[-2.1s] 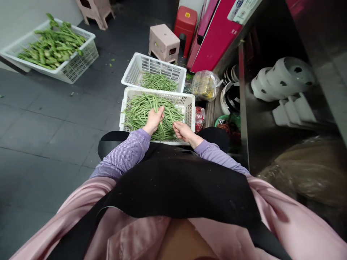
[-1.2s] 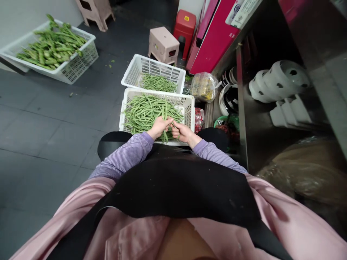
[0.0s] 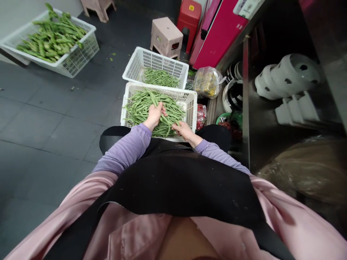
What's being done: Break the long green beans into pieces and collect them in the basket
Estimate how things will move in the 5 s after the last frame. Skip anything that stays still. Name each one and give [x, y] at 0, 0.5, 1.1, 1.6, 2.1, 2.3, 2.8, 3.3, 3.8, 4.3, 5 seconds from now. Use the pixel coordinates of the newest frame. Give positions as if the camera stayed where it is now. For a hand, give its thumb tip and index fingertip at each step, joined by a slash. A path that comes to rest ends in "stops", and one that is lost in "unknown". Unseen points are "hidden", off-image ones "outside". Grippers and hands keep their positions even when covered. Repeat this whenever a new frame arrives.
long green beans: [158, 108] [169, 118] [162, 117] [174, 106] [165, 117] [170, 111] [159, 114] [153, 111] [157, 110] [157, 99] [169, 119]
left hand: [165, 100]/[164, 105] [170, 100]/[174, 107] [172, 106]/[166, 111] [174, 113]/[169, 115] [175, 112]/[171, 113] [172, 116]/[169, 115] [157, 93]/[160, 102] [146, 89]/[152, 97] [153, 91]/[158, 101] [164, 98]/[159, 107] [174, 106]/[167, 114]
right hand: [167, 125]/[175, 128] [170, 116]/[172, 123] [171, 120]/[173, 122] [175, 116]/[176, 119] [170, 114]/[172, 118] [170, 116]/[173, 120] [164, 130]/[169, 129] [165, 135]/[169, 135] [175, 127]/[178, 130] [166, 124]/[173, 127] [168, 117]/[171, 122]

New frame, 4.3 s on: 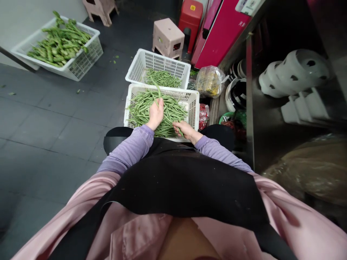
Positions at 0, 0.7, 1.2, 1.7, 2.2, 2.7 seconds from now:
long green beans: [159, 100] [172, 119] [189, 117] [177, 118] [176, 120] [178, 117]
left hand: [166, 98]/[161, 107] [176, 106]/[169, 114] [182, 120]/[178, 121] [184, 118]/[176, 123] [179, 120]/[174, 121] [179, 119]/[178, 122]
right hand: [169, 124]/[175, 127] [171, 117]/[173, 122] [182, 117]/[183, 118] [175, 117]/[179, 123] [174, 117]/[179, 120] [190, 102]/[193, 106]

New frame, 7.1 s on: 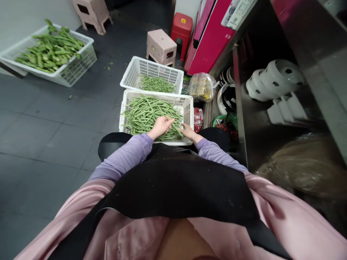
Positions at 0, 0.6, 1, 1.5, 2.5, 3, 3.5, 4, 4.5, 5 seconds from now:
green bean: [172, 123] [172, 122] [177, 135] hidden hidden hidden hidden hidden hidden hidden
green bean: hidden hidden hidden [157, 121] [174, 125] [171, 122] [167, 114] [182, 125] [175, 126] hidden
handful of green bean pieces: hidden hidden hidden [187, 134] [180, 125] [179, 129] [184, 128] [183, 130] [184, 129] [190, 123]
left hand: [177, 121]/[174, 124] [174, 118]/[172, 121] [175, 135]/[176, 137] [162, 124]/[161, 125] [175, 124]/[173, 128] [172, 110]/[170, 118] [169, 104]/[167, 111] [184, 121]/[181, 125] [169, 133]/[168, 135] [162, 135]/[161, 135]
right hand: [174, 123]/[176, 127] [175, 123]/[178, 125] [172, 132]/[177, 135] [180, 123]/[184, 126] [171, 116]/[175, 119] [171, 126]/[176, 126] [175, 115]/[178, 121] [174, 115]/[177, 121] [173, 124]/[179, 125] [182, 111]/[188, 114]

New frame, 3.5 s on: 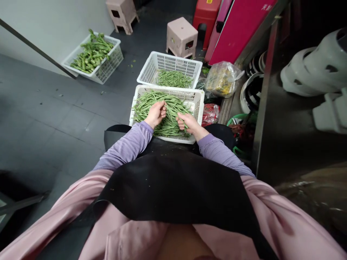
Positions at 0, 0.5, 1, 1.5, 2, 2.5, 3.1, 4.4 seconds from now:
green bean: [165, 110] [181, 122] [173, 122] hidden hidden hidden hidden hidden
bunch of long green beans: hidden hidden hidden hidden [169, 113] [168, 109] [169, 109] [148, 103]
handful of green bean pieces: [184, 125] [183, 127] [182, 126] [191, 120] [191, 120] [193, 109] [189, 116] [186, 119]
left hand: [169, 99]/[166, 106] [182, 117]/[178, 122] [168, 129]/[165, 131] [166, 130]/[167, 130] [164, 119]/[166, 116] [174, 115]/[171, 117] [169, 116]/[163, 117] [159, 106]/[153, 111]
right hand: [174, 111]/[178, 118] [175, 111]/[177, 117] [171, 120]/[178, 121] [183, 107]/[191, 111] [184, 106]/[191, 110] [185, 100]/[190, 105] [185, 114]/[184, 112] [180, 105]/[186, 111]

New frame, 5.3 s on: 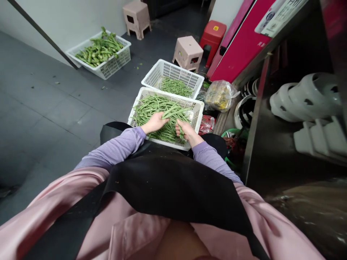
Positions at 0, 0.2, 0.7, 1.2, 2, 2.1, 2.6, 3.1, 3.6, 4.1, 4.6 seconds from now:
bunch of long green beans: [169, 114] [180, 118] [174, 116] [170, 117] [175, 122] [175, 123] [168, 119] [152, 112] [154, 109] [172, 118] [166, 119]
handful of green bean pieces: [186, 127] [186, 128] [180, 131] [190, 122] [189, 119] [189, 121] [184, 132] [184, 130] [185, 131] [181, 132] [183, 126]
left hand: [170, 120]/[167, 121] [177, 126]/[176, 126] [173, 120]/[172, 121] [169, 123]/[166, 123] [171, 126]/[168, 126] [171, 126]/[168, 125] [165, 124]/[165, 120] [161, 104]/[155, 111] [162, 109]/[156, 111] [174, 122]/[170, 124] [175, 117]/[169, 122]

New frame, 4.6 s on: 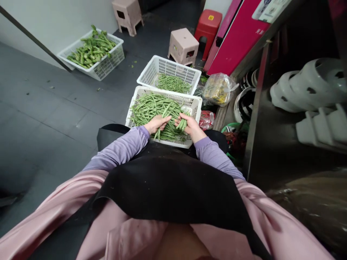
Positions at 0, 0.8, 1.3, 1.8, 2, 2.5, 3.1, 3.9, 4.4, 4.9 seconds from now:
bunch of long green beans: [164, 118] [160, 113] [163, 103] [160, 113] [165, 115] [166, 116] [163, 118] [159, 113] [161, 115] [166, 114]
handful of green bean pieces: [182, 124] [180, 135] [181, 131] [179, 130] [177, 133] [178, 132] [179, 130] [180, 131] [178, 135] [182, 130]
left hand: [173, 116]/[166, 121] [161, 104]/[162, 104] [168, 107]/[166, 109] [166, 109]/[165, 111] [171, 112]/[169, 114] [175, 116]/[169, 119] [172, 119]/[168, 120] [167, 101]/[163, 111] [162, 97]/[164, 108] [176, 111]/[172, 117]
right hand: [175, 113]/[180, 116] [169, 130]/[171, 129] [175, 124]/[178, 123] [169, 121]/[172, 123] [168, 126]/[170, 126] unknown

